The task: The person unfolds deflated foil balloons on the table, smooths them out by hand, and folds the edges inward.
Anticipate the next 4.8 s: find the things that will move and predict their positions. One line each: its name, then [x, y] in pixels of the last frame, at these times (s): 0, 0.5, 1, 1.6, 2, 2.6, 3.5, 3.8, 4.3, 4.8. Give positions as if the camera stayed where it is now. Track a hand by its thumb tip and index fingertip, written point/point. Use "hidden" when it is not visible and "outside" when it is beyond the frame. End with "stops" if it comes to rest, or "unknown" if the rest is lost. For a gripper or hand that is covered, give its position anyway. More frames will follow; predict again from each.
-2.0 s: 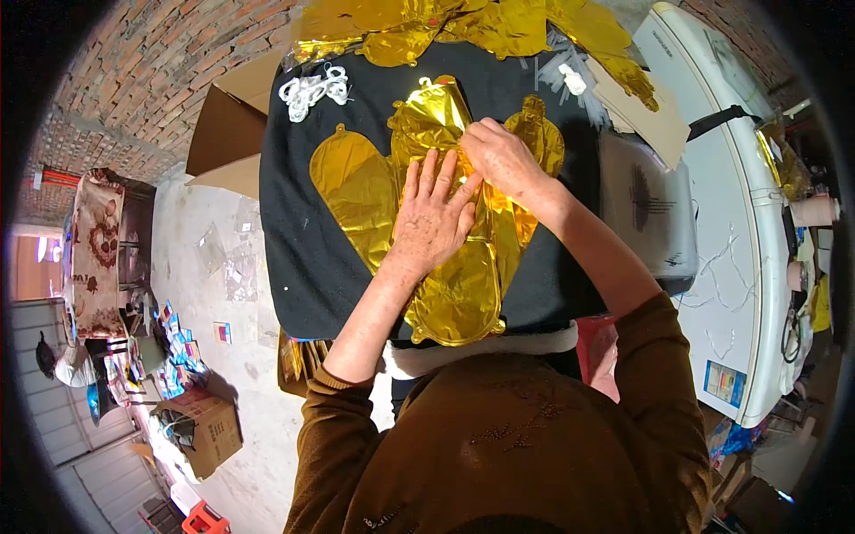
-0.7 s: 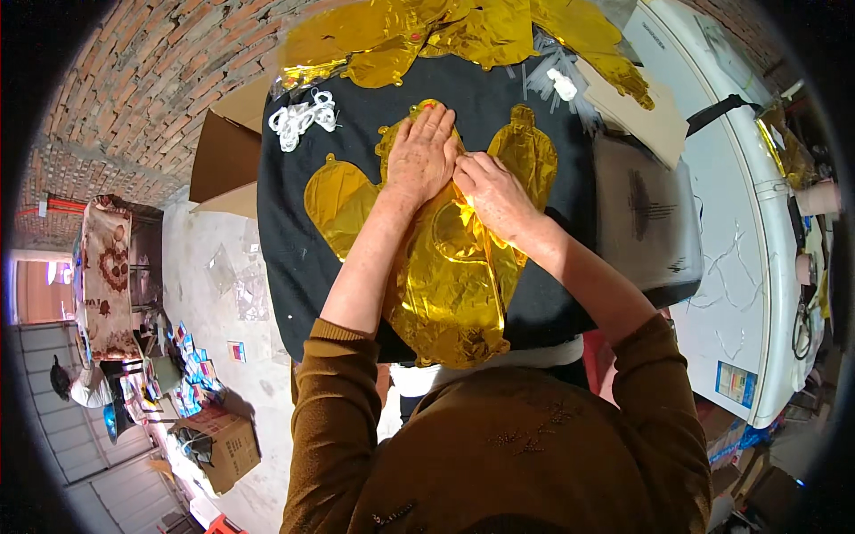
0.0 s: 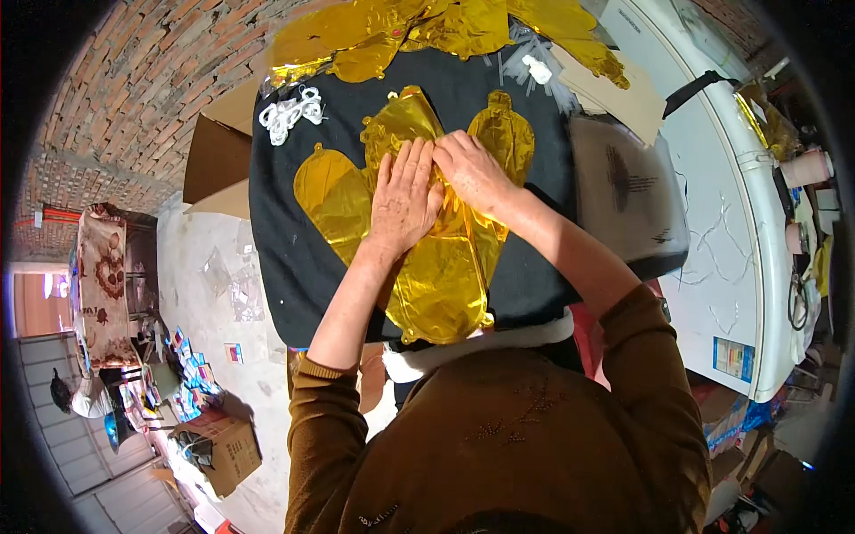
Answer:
gold foil balloon: [427, 220] [423, 225] [418, 228] [410, 230] [420, 223] [422, 224] [423, 225] [424, 224] [414, 227] [421, 224]
right hand: [447, 168]/[434, 150] [517, 137]/[525, 131] [484, 123]/[502, 130] [464, 112]/[463, 102] [415, 119]/[432, 115] [426, 121]/[442, 118] [419, 126]/[436, 117] [428, 125]/[449, 121] [476, 122]/[489, 104] [515, 135]/[527, 134]

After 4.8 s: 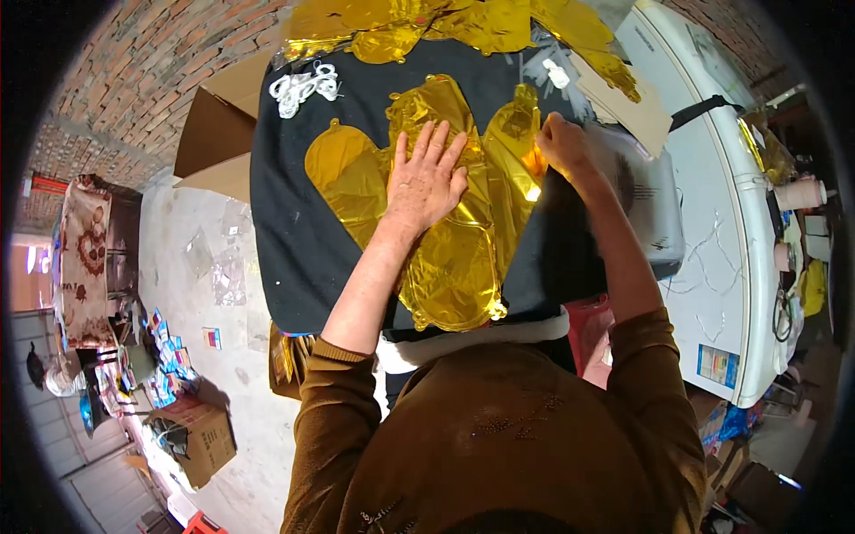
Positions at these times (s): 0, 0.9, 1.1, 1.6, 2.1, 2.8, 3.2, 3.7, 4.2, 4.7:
left hand: [462, 170]/[462, 133] [454, 179]/[446, 146] [460, 178]/[455, 140] [442, 165]/[436, 137] [428, 123]/[419, 130] [413, 120]/[404, 108] [447, 176]/[451, 144] [468, 185]/[465, 147] [477, 189]/[468, 143] [476, 176]/[467, 137]
right hand: [536, 129]/[547, 130] [494, 195]/[485, 165] [481, 205]/[471, 170] [473, 212]/[469, 174] [472, 213]/[466, 175] [471, 210]/[463, 175] [471, 210]/[465, 175] [479, 224]/[472, 188] [492, 259]/[489, 217] [496, 249]/[492, 212]

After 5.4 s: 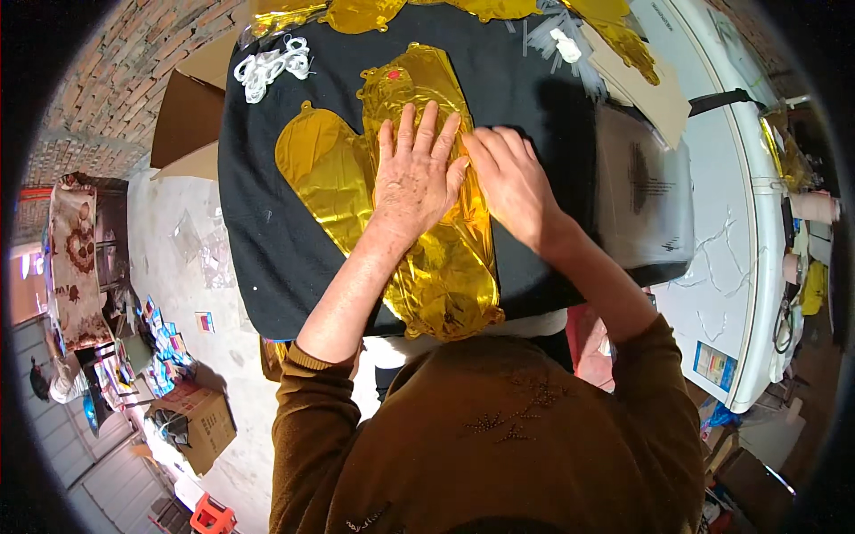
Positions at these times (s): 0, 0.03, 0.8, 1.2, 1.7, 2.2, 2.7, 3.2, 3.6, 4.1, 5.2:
gold foil balloon: [427, 198] [429, 198] [426, 211] [419, 221] [396, 221] [393, 228] [403, 231] [418, 220] [413, 226] [408, 231] [430, 220]
left hand: [464, 158]/[455, 115] [464, 158]/[455, 115] [462, 163]/[456, 116] [461, 179]/[451, 135] [449, 179]/[437, 128] [451, 182]/[432, 135] [459, 185]/[449, 130] [468, 179]/[437, 127] [435, 171]/[418, 121] [286, 217]/[247, 203] [414, 234]/[396, 173]
right hand: [481, 170]/[471, 139] [480, 167]/[470, 137] [501, 299]/[497, 286] [457, 160]/[428, 136] [301, 132]/[260, 144] [284, 188]/[278, 191] [363, 124]/[357, 123] [459, 148]/[455, 142] [458, 174]/[440, 158] [442, 192]/[416, 163] [449, 194]/[429, 172]

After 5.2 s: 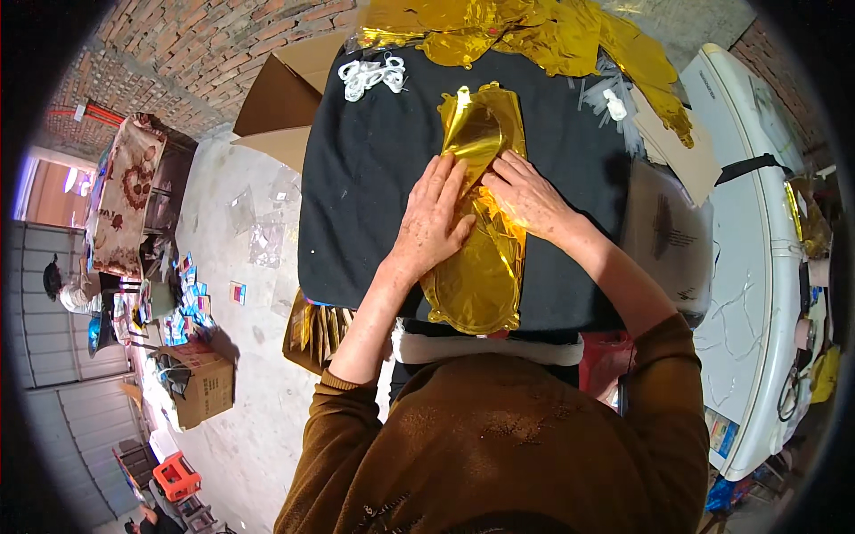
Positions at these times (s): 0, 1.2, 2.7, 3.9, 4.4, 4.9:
left hand: [465, 216]/[462, 165] [405, 188]/[389, 165] [449, 165]/[461, 148] [472, 197]/[469, 153] [472, 201]/[463, 155] [452, 218]/[454, 174]
right hand: [496, 197]/[484, 178] [493, 192]/[471, 170] [491, 192]/[483, 177] [489, 187]/[479, 172] [472, 197]/[466, 154] [467, 192]/[464, 152]

